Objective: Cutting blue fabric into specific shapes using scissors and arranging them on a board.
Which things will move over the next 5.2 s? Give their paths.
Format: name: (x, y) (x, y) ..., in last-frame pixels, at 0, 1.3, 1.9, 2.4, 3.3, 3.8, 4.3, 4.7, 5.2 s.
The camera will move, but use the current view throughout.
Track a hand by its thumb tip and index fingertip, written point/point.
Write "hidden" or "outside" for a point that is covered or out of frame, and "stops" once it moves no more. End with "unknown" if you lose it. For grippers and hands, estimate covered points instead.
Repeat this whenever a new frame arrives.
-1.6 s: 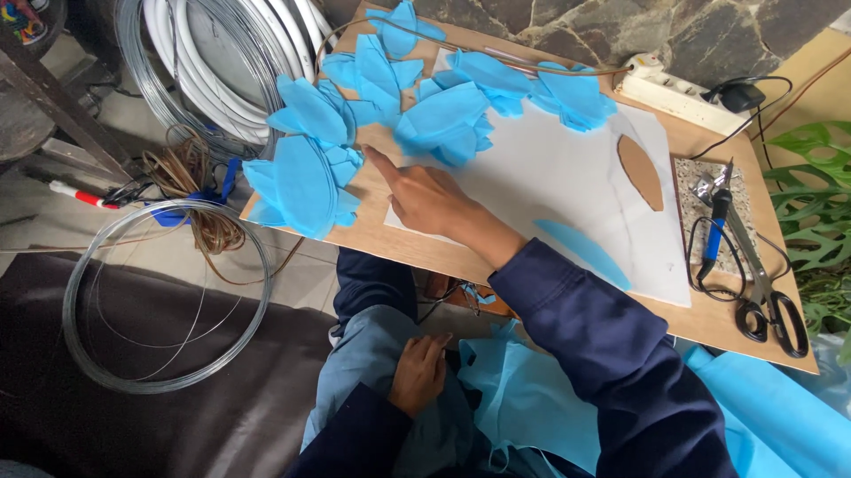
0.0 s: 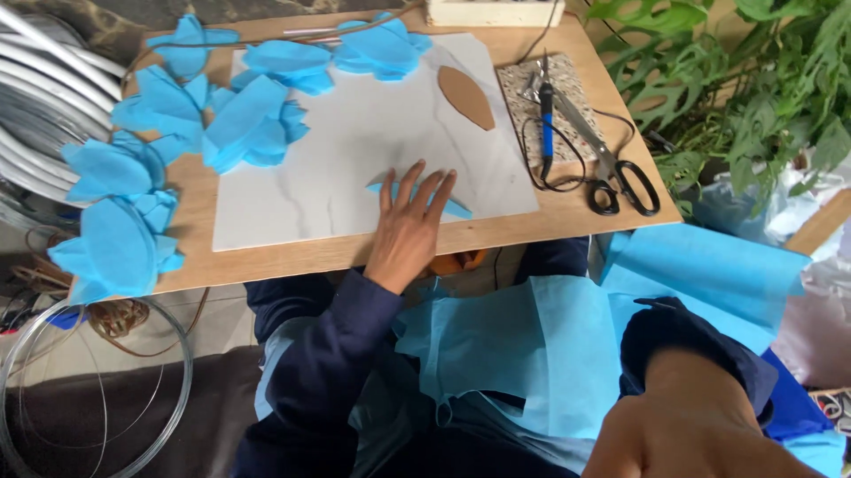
light blue fabric sheet with cut-outs: (512, 352) (510, 352) (531, 347) (578, 355) (512, 340) (512, 334) (567, 317) (544, 318) (545, 317)
left hand: (426, 213)/(450, 176) (441, 369)/(435, 355) (471, 317)/(448, 308) (466, 330)/(441, 316) (379, 312)/(351, 299) (479, 350)/(483, 353) (506, 319)/(511, 321) (534, 374)/(541, 364) (555, 415)/(543, 411)
right hand: outside (578, 383)/(573, 338) (640, 405)/(622, 377) (690, 474)/(671, 428) (607, 442)/(602, 396) (543, 396)/(546, 366) (639, 401)/(620, 354) (599, 382)/(591, 353) (598, 378)/(587, 351)

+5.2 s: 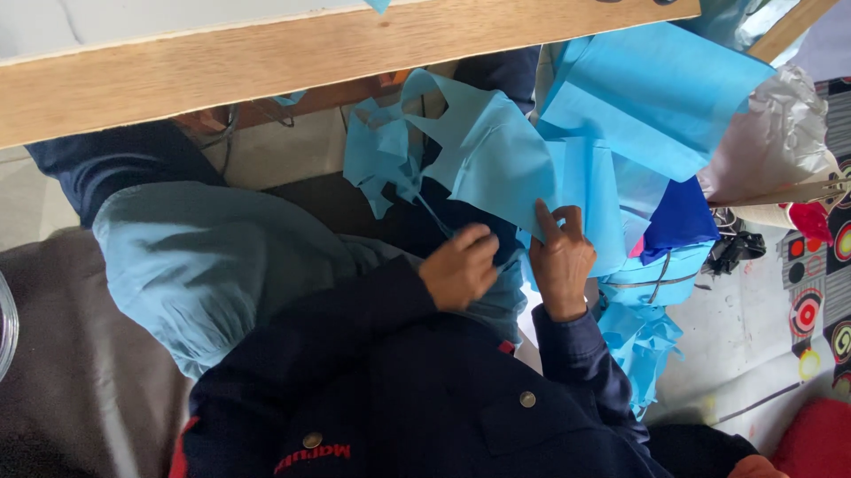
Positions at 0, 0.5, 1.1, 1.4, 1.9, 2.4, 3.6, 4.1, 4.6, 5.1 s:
light blue fabric sheet with cut-outs: (489, 157) (488, 170) (480, 179) (481, 177) (475, 179) (476, 176) (477, 169) (471, 171) stops
left hand: (498, 273)/(484, 268) (430, 228)/(417, 206) (458, 190)/(444, 201) (438, 187)/(420, 211) (422, 194)/(413, 202) (421, 190)/(412, 194) (457, 220)/(454, 194) (473, 269)/(452, 212) (466, 255)/(444, 209) (463, 259)/(442, 209)
right hand: (548, 230)/(539, 202) (532, 262)/(515, 228) (537, 251)/(518, 243) (530, 245)/(516, 246) (519, 226)/(524, 230) (518, 216)/(527, 225) (495, 226)/(475, 221) (497, 227)/(469, 221) (442, 268)/(436, 231) (464, 267)/(472, 223)

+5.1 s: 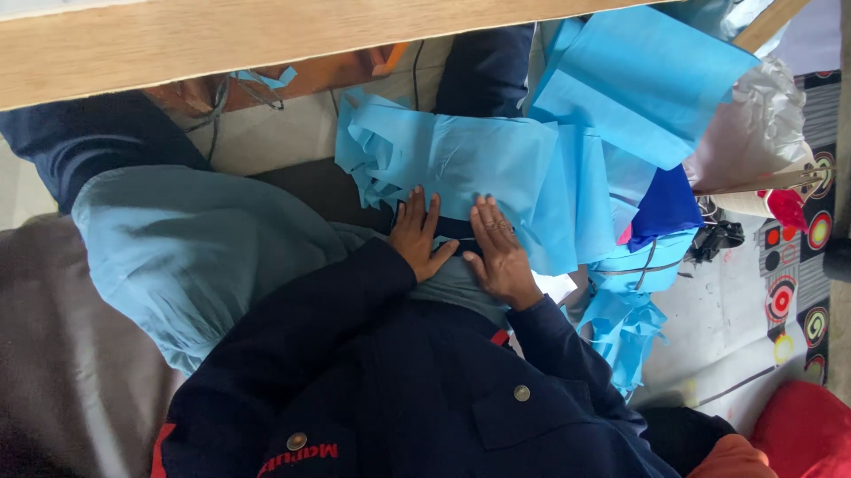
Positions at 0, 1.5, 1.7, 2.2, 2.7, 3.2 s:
light blue fabric sheet with cut-outs: (465, 162) (466, 168) (463, 167) (466, 152) (459, 140) (491, 150)
left hand: (458, 246)/(437, 196) (413, 213)/(403, 193) (441, 230)/(446, 222) (456, 189)/(461, 175) (409, 163)/(416, 147) (420, 129)/(430, 120)
right hand: (461, 253)/(469, 209) (483, 227)/(474, 203) (482, 222)/(474, 201) (480, 204)/(471, 190) (493, 190)/(485, 181) (505, 210)/(495, 206)

